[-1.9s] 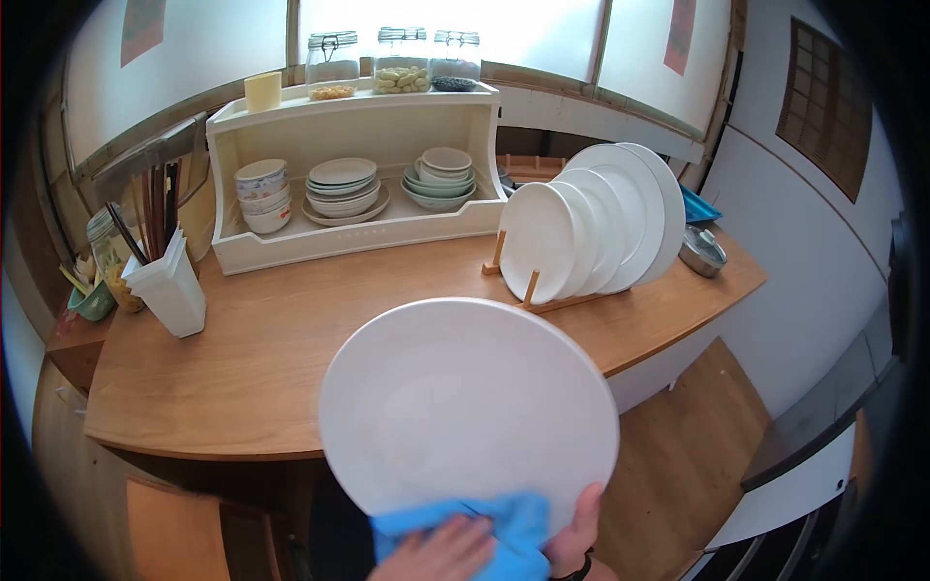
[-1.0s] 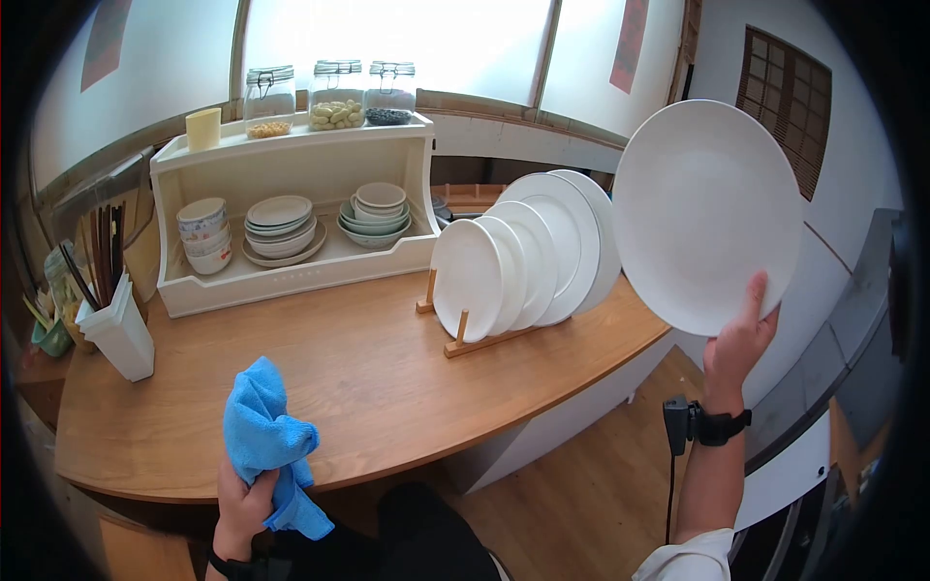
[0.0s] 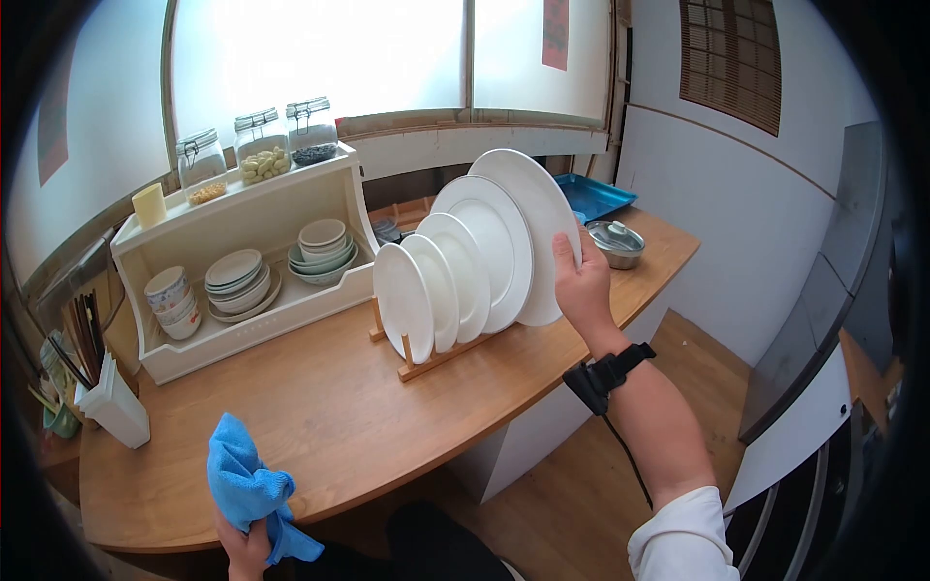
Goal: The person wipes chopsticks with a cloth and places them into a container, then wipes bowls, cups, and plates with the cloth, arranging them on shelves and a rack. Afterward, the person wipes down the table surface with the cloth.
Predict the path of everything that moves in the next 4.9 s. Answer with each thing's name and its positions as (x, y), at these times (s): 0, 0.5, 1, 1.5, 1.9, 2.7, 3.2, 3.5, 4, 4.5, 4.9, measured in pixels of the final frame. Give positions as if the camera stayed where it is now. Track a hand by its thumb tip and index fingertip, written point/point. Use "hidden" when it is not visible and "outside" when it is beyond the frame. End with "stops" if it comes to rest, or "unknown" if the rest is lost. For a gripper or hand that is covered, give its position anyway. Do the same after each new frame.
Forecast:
blue cloth: (250, 484) (251, 485) (249, 487) (252, 489) (259, 491) (253, 483) (222, 482) (226, 519) (230, 540) (231, 531) (291, 562)
large smooth white plate: (535, 232) (494, 235) (412, 222) (366, 231) (349, 276) stops
large white wide-rimmed plate: (527, 196) (527, 196) (527, 196) (527, 196) (527, 196) (543, 194) (599, 183) (347, 546) (281, 535) (288, 528) (298, 508)
left hand: (258, 511)/(242, 482) (260, 513)/(246, 489) (260, 514)/(245, 486) (260, 520)/(238, 489) (266, 522)/(243, 492) (261, 509)/(241, 483) (250, 525)/(227, 479) (270, 558)/(189, 507) (265, 575)/(200, 521) (252, 561)/(204, 516) outside/(273, 554)
right hand: (560, 234)/(561, 211) (536, 228)/(538, 213) (526, 210)/(518, 211) (521, 200)/(516, 210) (548, 197)/(550, 181) (564, 198)/(566, 193) (760, 240)/(761, 209) (391, 561)/(388, 534) (368, 575)/(356, 539) outside/(375, 543) (414, 578)/(398, 521)

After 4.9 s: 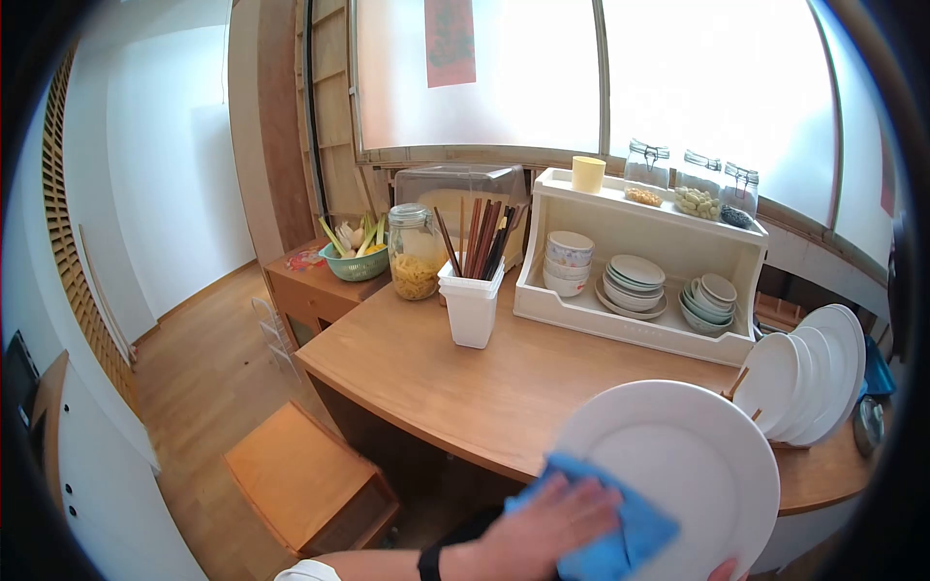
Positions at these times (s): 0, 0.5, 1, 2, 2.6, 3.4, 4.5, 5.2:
blue cloth: (610, 523) (606, 529) (593, 545) (461, 491) (488, 564) (444, 551) (505, 486) (476, 479)
large white wide-rimmed plate: (666, 487) (671, 485) (648, 496) (616, 510) (634, 457) (638, 488) (625, 536) (636, 518)
left hand: (572, 543)/(614, 510) (575, 544)/(595, 503) (559, 567)/(596, 530) (493, 529)/(499, 491) (475, 541)/(479, 507) (478, 547)/(476, 508) (516, 542)/(524, 500) (507, 546)/(514, 505)
right hand: (727, 563)/(733, 524) (726, 559)/(730, 524) (700, 558)/(698, 528) (692, 570)/(678, 543) (708, 539)/(700, 509) (659, 577)/(728, 546) (708, 566)/(691, 545) outside/(723, 557)

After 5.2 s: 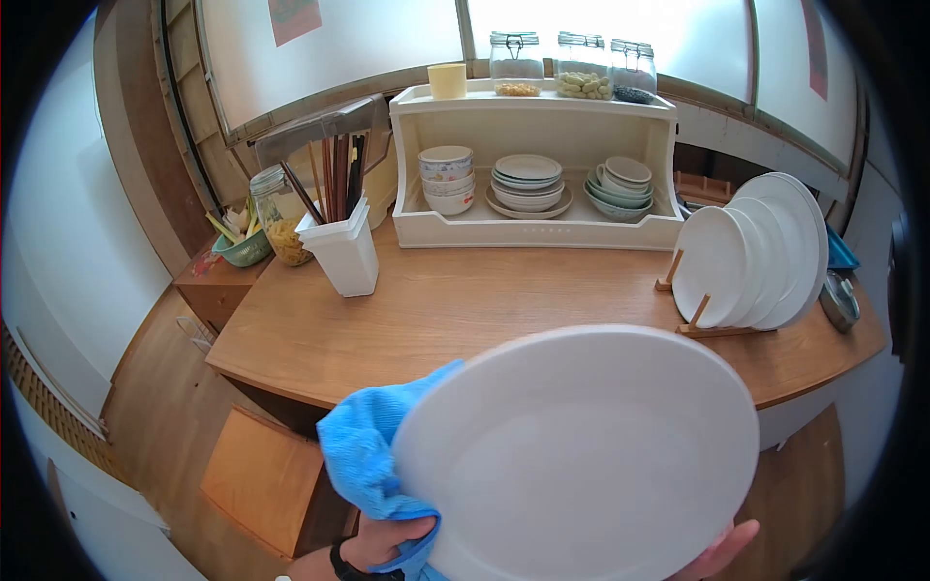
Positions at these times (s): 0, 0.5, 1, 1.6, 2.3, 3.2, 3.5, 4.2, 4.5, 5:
blue cloth: (371, 450) (351, 515) (396, 426) hidden hidden (373, 443) (396, 500) (368, 491) (367, 451) (527, 443)
large white wide-rimmed plate: (575, 462) (565, 442) (532, 473) (508, 485) (478, 502) (561, 457) (561, 421) (587, 439) (560, 431) (596, 425)
left hand: (427, 522)/(427, 469) (415, 529)/(410, 487) (357, 483)/(419, 448) unknown
right hand: (744, 529)/(705, 486) (696, 534)/(650, 484) (610, 506)/(628, 467) (615, 490)/(597, 468) (601, 512)/(581, 484) (670, 480)/(662, 452) (675, 488)/(671, 450) (719, 538)/(691, 472) (693, 564)/(673, 495) (653, 514)/(640, 478)

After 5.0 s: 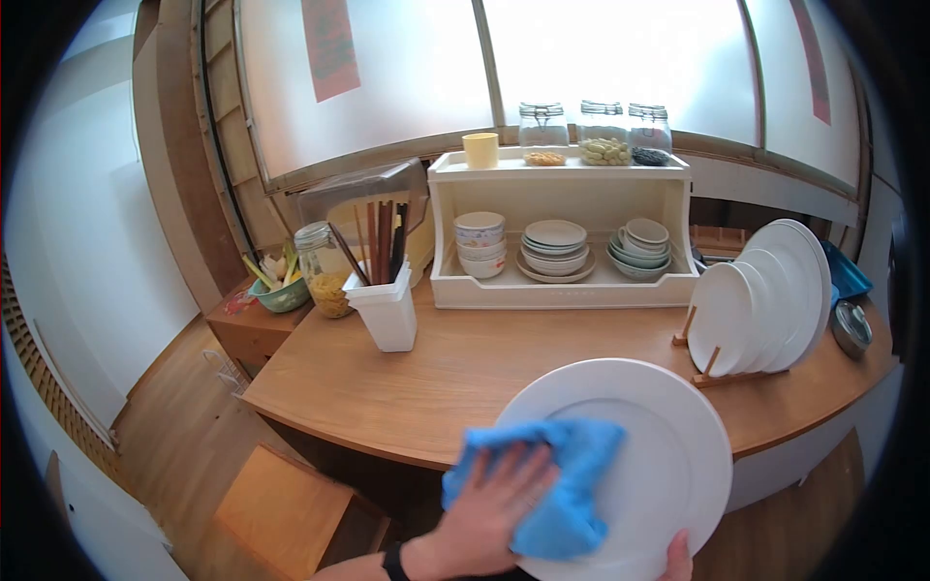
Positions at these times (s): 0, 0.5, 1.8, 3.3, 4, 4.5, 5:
blue cloth: (552, 482) (584, 489) (426, 488) (557, 515) (599, 531) (488, 441) (468, 528)
large white wide-rimmed plate: (613, 468) (590, 477) (615, 481) (644, 458) (580, 488) (594, 519) (643, 473)
left hand: (538, 532)/(551, 466) (571, 521)/(585, 457) (479, 545)/(489, 507) (554, 558)/(555, 517) (586, 551)/(590, 493) (477, 482)/(475, 435) (519, 570)/(523, 541)
right hand: (663, 543)/(652, 513) (638, 568)/(620, 540) outside/(713, 538) (716, 537)/(708, 504) (637, 573)/(631, 529) (663, 579)/(659, 542) outside/(708, 526)

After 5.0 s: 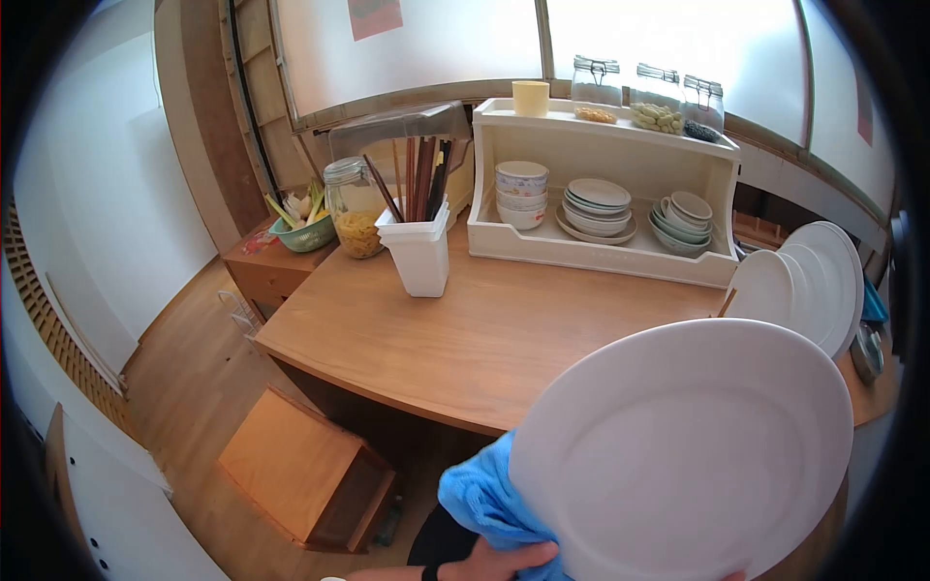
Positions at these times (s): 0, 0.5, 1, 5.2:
blue cloth: (491, 497) (483, 446) (433, 506) (520, 474)
large white wide-rimmed plate: (683, 453) (646, 484) (639, 459) (716, 423)
left hand: (541, 547)/(547, 515) (510, 517)/(510, 464) (501, 535)/(510, 503) (582, 530)/(593, 479)
right hand: outside/(740, 518) (714, 537)/(734, 493) (738, 563)/(726, 505) (661, 577)/(724, 517)

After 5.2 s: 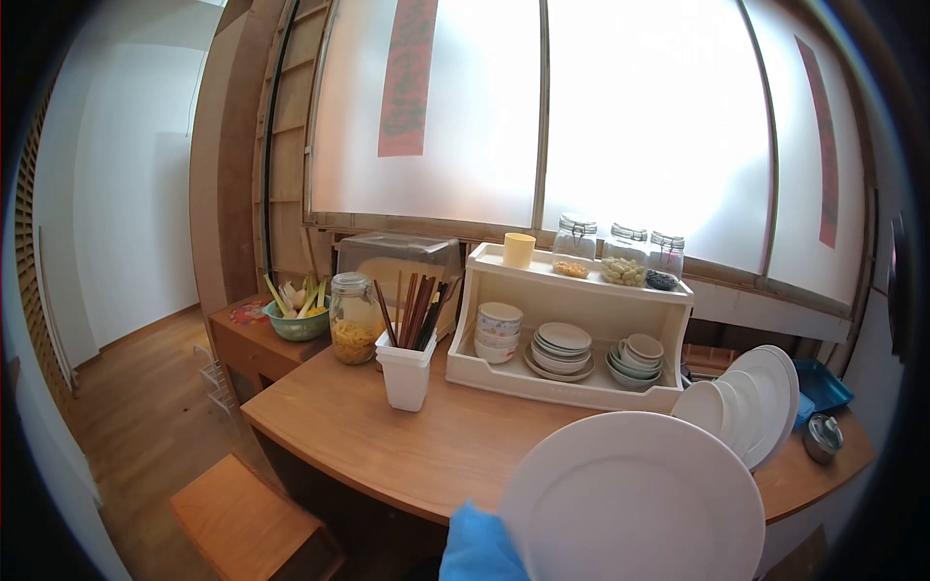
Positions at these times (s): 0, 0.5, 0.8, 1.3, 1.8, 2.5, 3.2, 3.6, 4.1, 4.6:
blue cloth: (480, 548) (515, 558) (536, 563) (574, 569) (545, 549) (530, 493) (536, 507) (532, 506) stops
large white wide-rimmed plate: (634, 508) (627, 515) (624, 518) (618, 524) (613, 526) (828, 481) (839, 421) (824, 405) (798, 409) (793, 404)

